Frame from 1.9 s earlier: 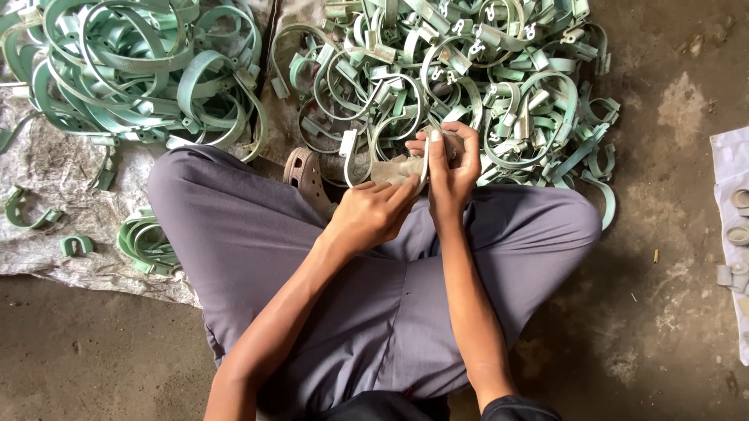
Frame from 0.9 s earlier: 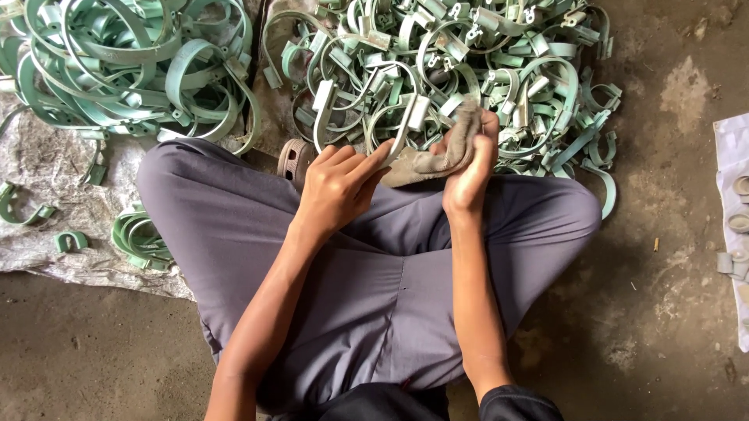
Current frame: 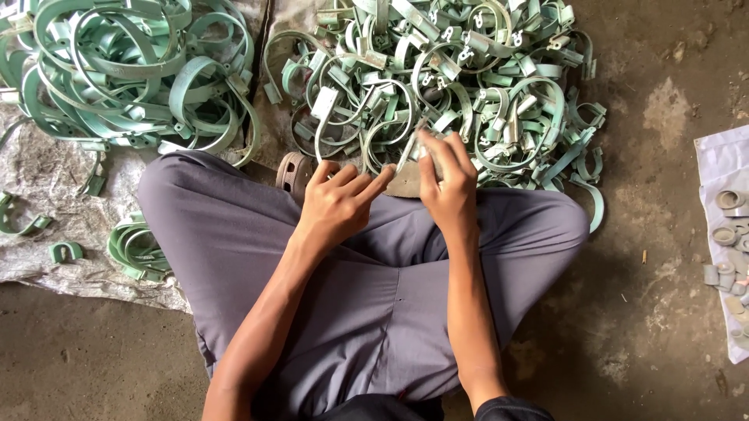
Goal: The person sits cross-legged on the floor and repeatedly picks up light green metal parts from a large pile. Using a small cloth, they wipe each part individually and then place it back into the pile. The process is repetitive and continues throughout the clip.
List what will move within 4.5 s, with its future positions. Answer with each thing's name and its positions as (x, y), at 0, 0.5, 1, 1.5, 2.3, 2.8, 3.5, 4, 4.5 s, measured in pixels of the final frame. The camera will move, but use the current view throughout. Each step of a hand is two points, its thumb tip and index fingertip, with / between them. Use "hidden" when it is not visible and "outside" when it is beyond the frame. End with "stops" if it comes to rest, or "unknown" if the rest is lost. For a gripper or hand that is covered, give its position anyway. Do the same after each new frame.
small gray-brown cloth: (412, 178) (415, 181) (409, 183) (409, 183) (428, 185) (421, 188) (407, 186) stops
left hand: (376, 180)/(389, 171) (383, 179)/(393, 172) (383, 180)/(389, 172) (386, 182)/(390, 175) (384, 200)/(389, 179) (388, 198)/(390, 187) (386, 189)/(388, 182) (387, 187)/(390, 177) (381, 182)/(383, 174)
right hand: (423, 153)/(415, 137) (429, 148)/(420, 140) (421, 154)/(411, 152) (424, 151)/(413, 148) (441, 154)/(433, 158) (430, 161)/(425, 152) (415, 164)/(416, 163) (412, 166)/(412, 166) (410, 155)/(411, 156)

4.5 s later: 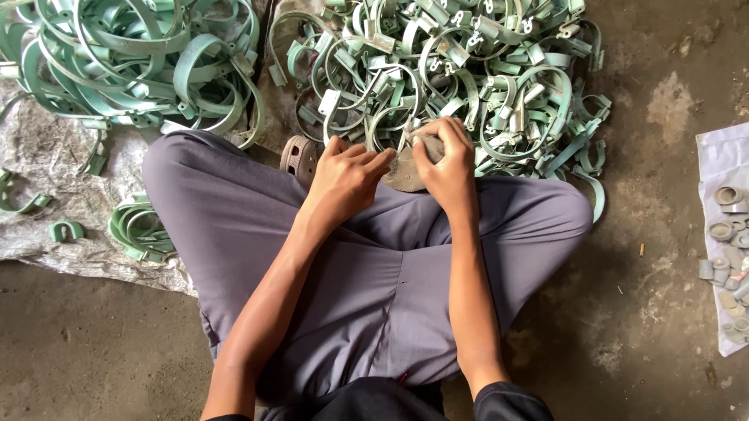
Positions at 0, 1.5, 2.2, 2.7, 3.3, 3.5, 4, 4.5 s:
light green U-shaped clamp: (357, 171) (361, 173) (362, 176) (372, 175) (339, 158) (344, 162) (347, 163) (358, 162)
small gray-brown cloth: (410, 168) (412, 173) (412, 176) (425, 172) (419, 157) (408, 160) stops
left hand: (389, 165)/(391, 157) (391, 171)/(396, 161) (393, 173)/(396, 164) (396, 178)/(403, 166) (353, 132)/(364, 132) (368, 138)/(375, 130) (375, 145)/(378, 131) (386, 151)/(386, 137)
right hand: (419, 139)/(420, 139) (420, 143)/(417, 140) (415, 145)/(414, 142) (437, 134)/(434, 128) (454, 118)/(452, 113) (425, 125)/(419, 127) (421, 125)/(416, 132) (418, 131)/(416, 139)

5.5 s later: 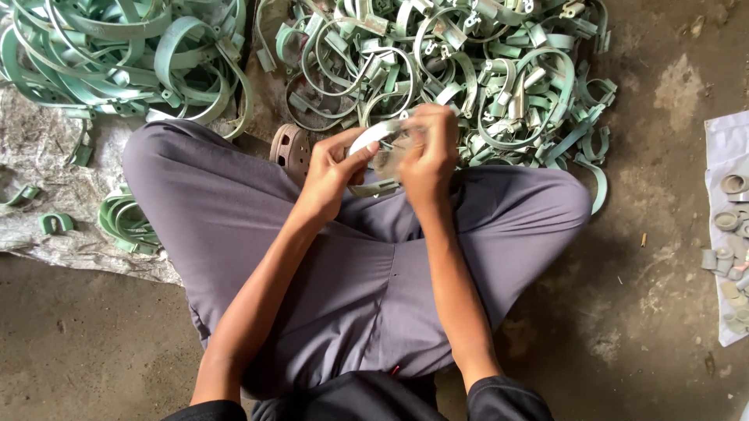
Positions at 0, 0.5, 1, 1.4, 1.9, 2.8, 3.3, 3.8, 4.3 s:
light green U-shaped clamp: (350, 153) (349, 155) (339, 149) (345, 155) (357, 166) (361, 173) (365, 171) (362, 165) (367, 177)
small gray-brown cloth: (392, 158) (386, 158) (413, 152) (408, 146) (430, 147) (420, 160) (417, 153) (422, 152) (424, 157)
left hand: (376, 143)/(379, 127) (377, 145)/(378, 129) (356, 140)/(368, 119) (375, 155)/(377, 131) (378, 169)/(381, 139) (379, 167)/(388, 165) (378, 174)/(387, 157) (380, 175)/(388, 148) (385, 181)/(392, 166)
right hand: (414, 125)/(412, 128) (409, 125)/(405, 127) (457, 110)/(449, 111) (436, 114)/(437, 113) (466, 109)/(463, 105) (432, 109)/(396, 132) (442, 115)/(398, 113) (451, 114)/(412, 115) (435, 111)/(410, 106)

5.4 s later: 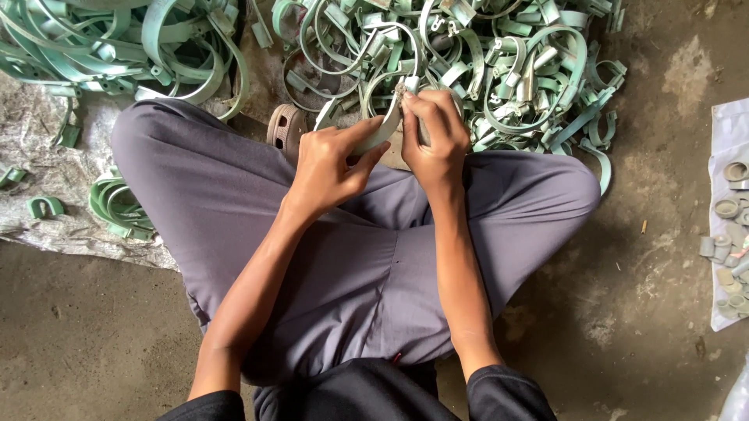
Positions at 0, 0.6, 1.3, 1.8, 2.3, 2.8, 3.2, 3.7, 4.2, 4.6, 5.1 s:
light green U-shaped clamp: (363, 145) (331, 107) (314, 151) (334, 135) (355, 163) (354, 156) (355, 154) (352, 165) (364, 157) (349, 174) (342, 170)
small gray-brown cloth: (398, 150) (433, 134) (388, 146) (386, 127) (378, 124) (382, 123) (373, 122) (367, 130) (370, 107) (366, 144) (353, 156)
left hand: (381, 148)/(383, 124) (337, 100)/(351, 80) (273, 87)/(317, 112) (322, 91)/(360, 98) (359, 114)/(384, 132) (354, 109)/(379, 127) (351, 108)/(379, 117) (348, 109)/(381, 108) (338, 106)/(376, 119) (337, 110)/(367, 120) (336, 102)/(356, 99)
right hand: (405, 98)/(402, 100) (472, 90)/(472, 91) (402, 119)/(401, 116) (392, 108)/(393, 101) (377, 90)/(375, 90) (395, 63)/(385, 62) (373, 101)/(361, 101) (370, 101)/(360, 108) (364, 110)/(364, 104) (336, 135)/(339, 136) (333, 155)/(332, 156)

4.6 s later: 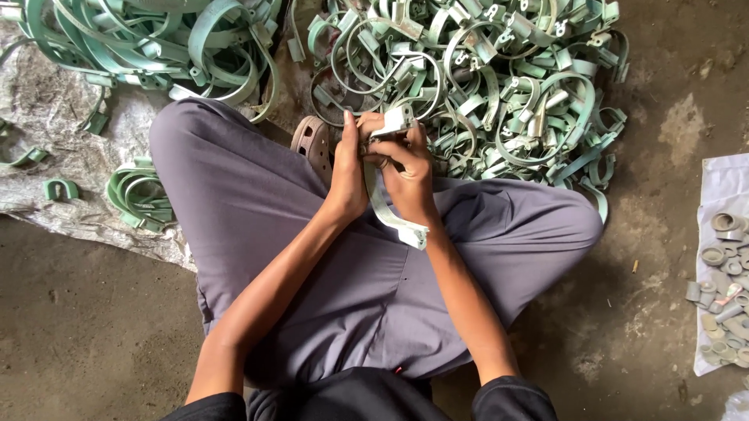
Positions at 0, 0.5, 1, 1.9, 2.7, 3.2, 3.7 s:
light green U-shaped clamp: (372, 187) (365, 183) (371, 174) (370, 153) (348, 188) (352, 199) (338, 202)
small gray-brown cloth: (396, 161) (379, 171) (398, 163) (397, 166) (397, 154) (389, 182) (394, 163)
left hand: (370, 128)/(394, 140) (368, 120)/(385, 119) (369, 117)/(388, 118) (360, 106)/(390, 113) (328, 110)/(365, 128) (364, 131)/(389, 147) (332, 132)/(361, 152)
right hand: (369, 150)/(371, 151) (360, 168)/(359, 169) (367, 159)/(369, 154) (368, 152)/(370, 157) (350, 175)/(345, 169) (367, 156)/(360, 161) (347, 195)/(341, 187)

